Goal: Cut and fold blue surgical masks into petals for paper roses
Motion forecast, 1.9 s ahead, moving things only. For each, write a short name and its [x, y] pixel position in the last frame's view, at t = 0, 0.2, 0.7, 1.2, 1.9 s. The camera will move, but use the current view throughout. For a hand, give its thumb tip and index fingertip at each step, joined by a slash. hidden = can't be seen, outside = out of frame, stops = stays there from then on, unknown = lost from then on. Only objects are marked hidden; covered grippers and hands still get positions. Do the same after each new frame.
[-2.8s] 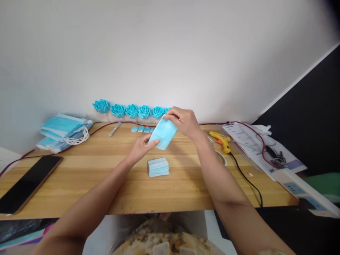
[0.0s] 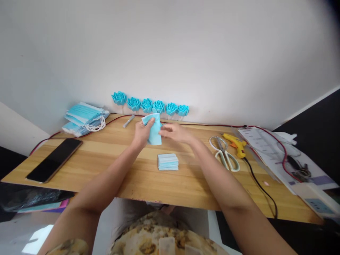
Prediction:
blue and white mask fabric piece: [154, 129] [159, 136] [174, 122] [163, 142] [166, 139]
left hand: [157, 118]/[154, 123] [166, 125]/[162, 128] [172, 133]/[162, 139] [166, 126]/[174, 135] [169, 127]/[164, 130]
right hand: [158, 133]/[161, 136] [163, 123]/[162, 116] [185, 108]/[184, 111] [173, 125]/[173, 126] [164, 125]/[162, 120]

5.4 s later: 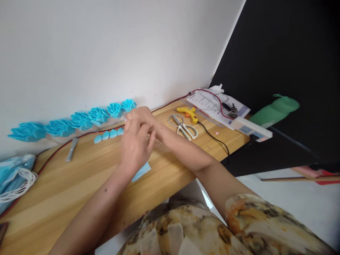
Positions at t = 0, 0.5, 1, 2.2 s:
blue and white mask fabric piece: hidden [128, 132] [137, 138] [125, 127]
left hand: [152, 130]/[152, 128] [162, 140]/[164, 138] [146, 128]/[146, 124] [122, 117]/[117, 103]
right hand: [130, 120]/[134, 126] [122, 121]/[127, 123] [123, 124]/[127, 129] [118, 107]/[123, 113]

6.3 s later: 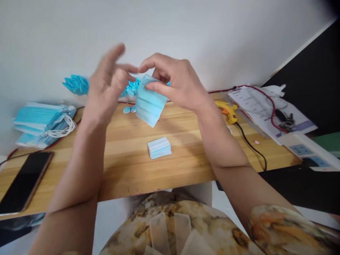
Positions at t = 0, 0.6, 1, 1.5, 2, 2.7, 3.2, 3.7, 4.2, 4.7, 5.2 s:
blue and white mask fabric piece: [151, 102] [151, 105] [155, 80] [152, 79] [128, 89] [151, 101] [135, 84] [141, 91] [141, 95] [142, 96] [132, 88]
left hand: [122, 67]/[123, 43] [151, 92]/[146, 99] [136, 79]/[131, 86] [130, 72]/[124, 85] [118, 67]/[116, 86] [148, 90]/[144, 87] [117, 63]/[117, 81] [120, 68]/[122, 92] [114, 68]/[115, 92] [113, 65]/[115, 88] [97, 62]/[117, 71]
right hand: [150, 86]/[139, 76] [144, 78]/[154, 88] [163, 47]/[169, 65] [161, 42]/[180, 66] [137, 96]/[128, 64] [146, 77]/[151, 86] [150, 56]/[156, 79] [152, 54]/[162, 79] [153, 57]/[158, 81] [155, 55]/[161, 81] [147, 62]/[159, 85]

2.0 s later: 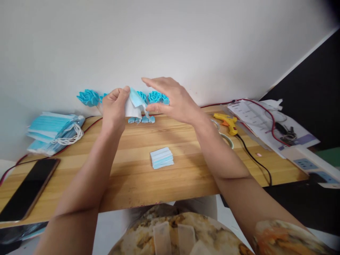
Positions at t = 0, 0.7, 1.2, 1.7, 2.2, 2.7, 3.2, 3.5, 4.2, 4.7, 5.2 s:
blue and white mask fabric piece: [135, 103] [156, 114] [142, 99] [147, 106] [147, 109] [147, 110] [139, 103] [149, 95] [144, 97] [140, 90] [140, 90]
left hand: [128, 85]/[125, 100] [153, 104]/[149, 101] [128, 83]/[126, 96] [131, 87]/[130, 105] [125, 87]/[124, 105] [124, 84]/[124, 103] [111, 81]/[127, 88] [132, 88]/[139, 90] [128, 87]/[129, 91] [128, 87]/[128, 94] [121, 86]/[122, 103]
right hand: [144, 110]/[137, 84] [152, 94]/[155, 101] [156, 78]/[160, 96] [158, 76]/[166, 96] [159, 79]/[162, 97] [161, 77]/[165, 97] [153, 82]/[163, 100] [162, 76]/[168, 94] [159, 82]/[163, 97] stops

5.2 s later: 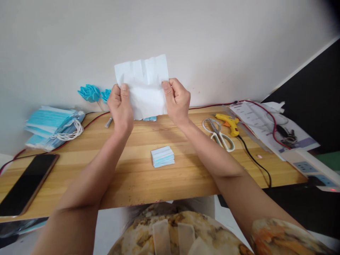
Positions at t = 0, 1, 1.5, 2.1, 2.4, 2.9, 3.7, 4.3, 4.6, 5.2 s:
blue and white mask fabric piece: [144, 87] [144, 87] [145, 90] [156, 100] [152, 103] [149, 106] [151, 107] [147, 103] [150, 112] [150, 126]
left hand: [124, 81]/[124, 100] [124, 80]/[122, 99] [126, 82]/[126, 99] [139, 89]/[140, 100] [134, 86]/[133, 101] [127, 87]/[130, 99] [134, 88]/[136, 94] [121, 81]/[126, 88] [126, 88]/[131, 97] [131, 111]/[134, 125]
right hand: [166, 80]/[166, 95] [167, 80]/[166, 95] [165, 79]/[171, 96] [168, 75]/[173, 92] [165, 77]/[169, 94] [162, 82]/[171, 99] [162, 82]/[168, 99] [166, 74]/[172, 95] [166, 85]/[173, 104] [165, 104]/[171, 120]

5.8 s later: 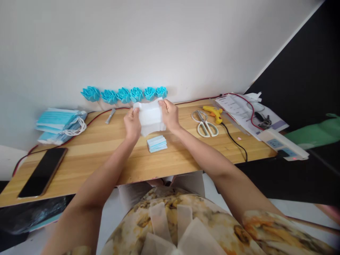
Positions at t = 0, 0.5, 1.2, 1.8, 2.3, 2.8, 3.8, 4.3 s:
blue and white mask fabric piece: [150, 117] [149, 123] [150, 125] [150, 125] [142, 119] [147, 112] [145, 113] [149, 115]
left hand: [138, 106]/[139, 114] [135, 113]/[140, 116] [140, 114]/[142, 123] [139, 113]/[142, 118] [127, 108]/[134, 110] [139, 113]/[142, 117] [137, 112]/[138, 118] [140, 115]/[141, 114]
right hand: [158, 100]/[163, 111] [161, 106]/[166, 118] [157, 109]/[163, 120] [158, 108]/[160, 118] [155, 110]/[161, 122] [159, 107]/[165, 118] [159, 107]/[164, 118] [160, 114]/[159, 115]

